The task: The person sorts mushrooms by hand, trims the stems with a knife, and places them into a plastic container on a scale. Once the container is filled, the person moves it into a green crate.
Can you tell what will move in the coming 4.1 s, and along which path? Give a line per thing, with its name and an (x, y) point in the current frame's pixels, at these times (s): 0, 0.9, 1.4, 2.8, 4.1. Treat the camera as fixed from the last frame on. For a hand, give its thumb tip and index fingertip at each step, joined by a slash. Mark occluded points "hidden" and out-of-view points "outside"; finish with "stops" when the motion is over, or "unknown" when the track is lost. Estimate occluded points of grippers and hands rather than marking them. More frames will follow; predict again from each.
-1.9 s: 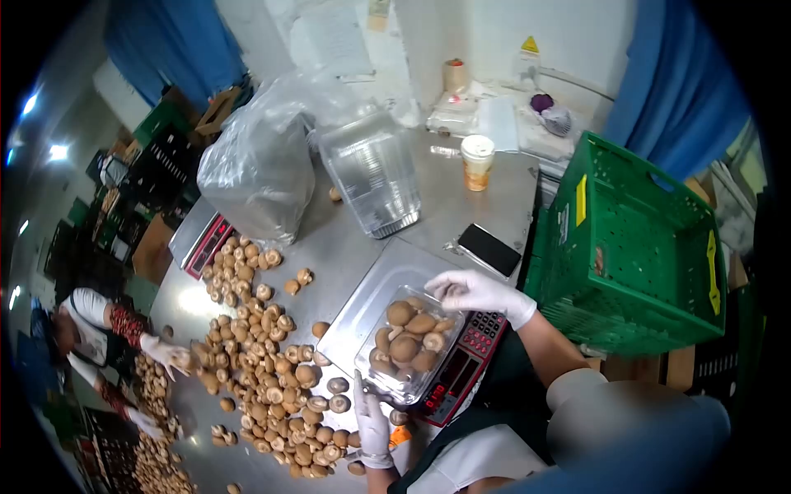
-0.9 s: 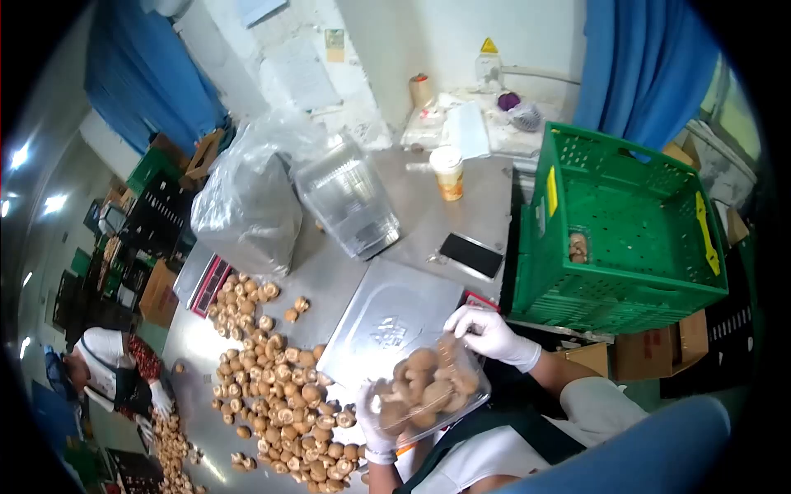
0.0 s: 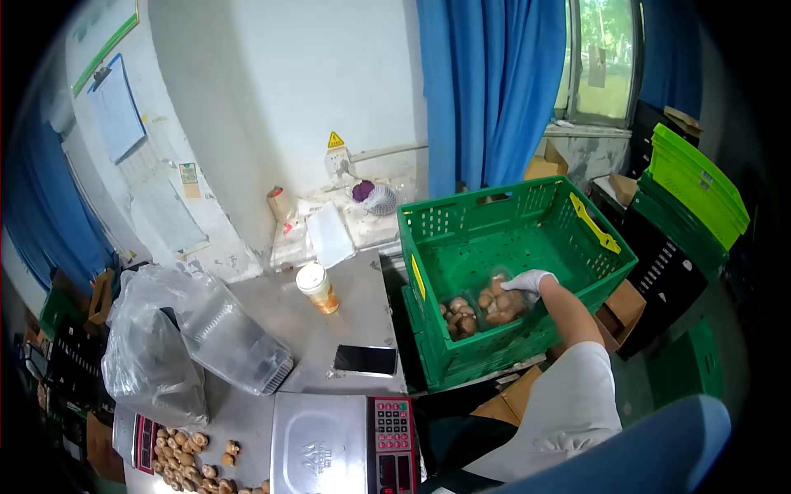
left hand: (322, 491)/(287, 482) outside outside outside outside
right hand: (500, 282)/(507, 282) (445, 285)/(440, 275) (356, 379)/(348, 344) (395, 357)/(382, 344) (368, 363)/(366, 345)

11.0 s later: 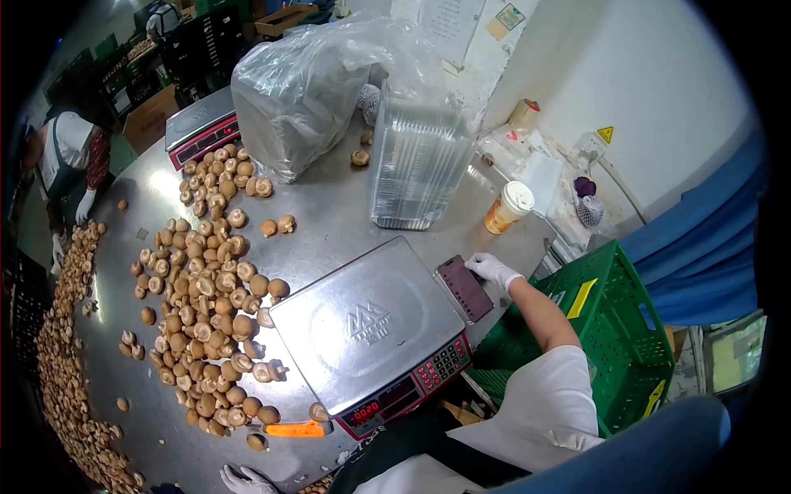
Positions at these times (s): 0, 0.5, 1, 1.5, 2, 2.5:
right hand: (463, 264)/(467, 268) (480, 265)/(482, 268) stops

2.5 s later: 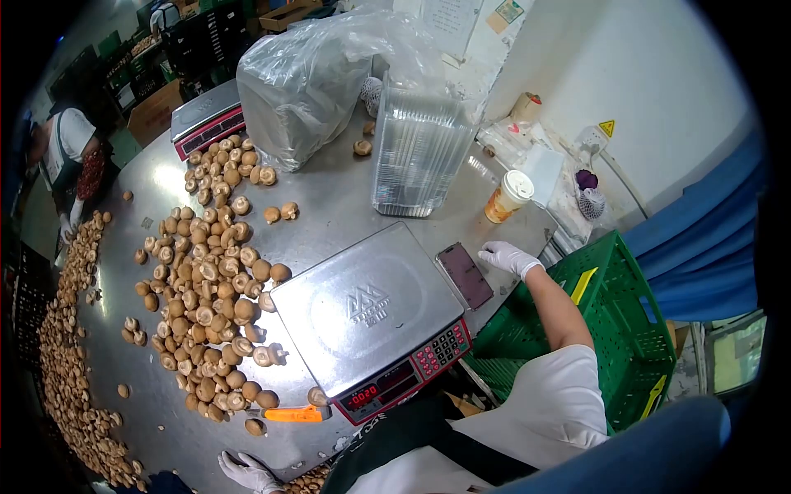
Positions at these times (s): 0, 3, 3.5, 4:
right hand: (479, 254)/(484, 253) (481, 290)/(483, 273) (468, 289)/(478, 265) (467, 287)/(477, 265)

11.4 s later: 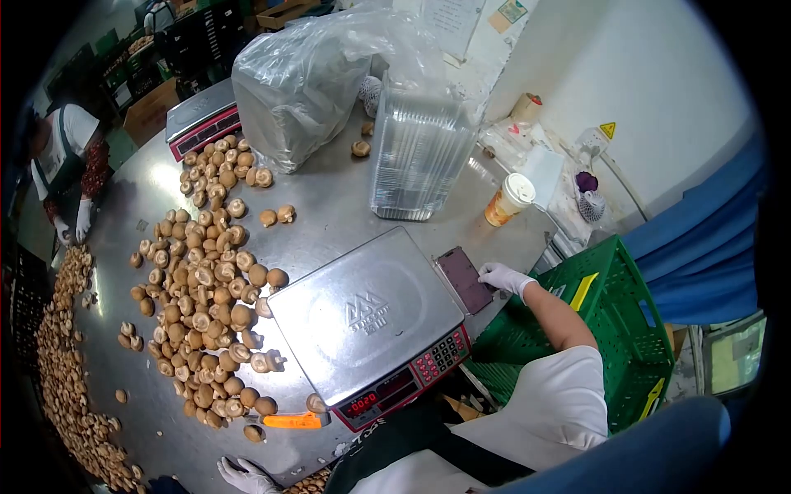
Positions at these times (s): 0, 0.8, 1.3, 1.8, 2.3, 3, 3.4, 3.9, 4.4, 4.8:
orange utility knife: (294, 421) (294, 421) (294, 421) (294, 421) (294, 421) (294, 421) (294, 421) (294, 421) (294, 421) (278, 432)
brown mushroom: (253, 432) (253, 432) (253, 432) (253, 432) (253, 432) (253, 432) (260, 430) (208, 440) (182, 390) (199, 435)
right hand: (474, 281)/(481, 279) (474, 294)/(480, 279) (463, 291)/(480, 275) (475, 275)/(479, 279) (478, 261)/(479, 266) (338, 319)/(330, 306) (314, 451)/(297, 437) (304, 432)/(292, 429) (238, 407)/(220, 386) (263, 438)/(244, 422)

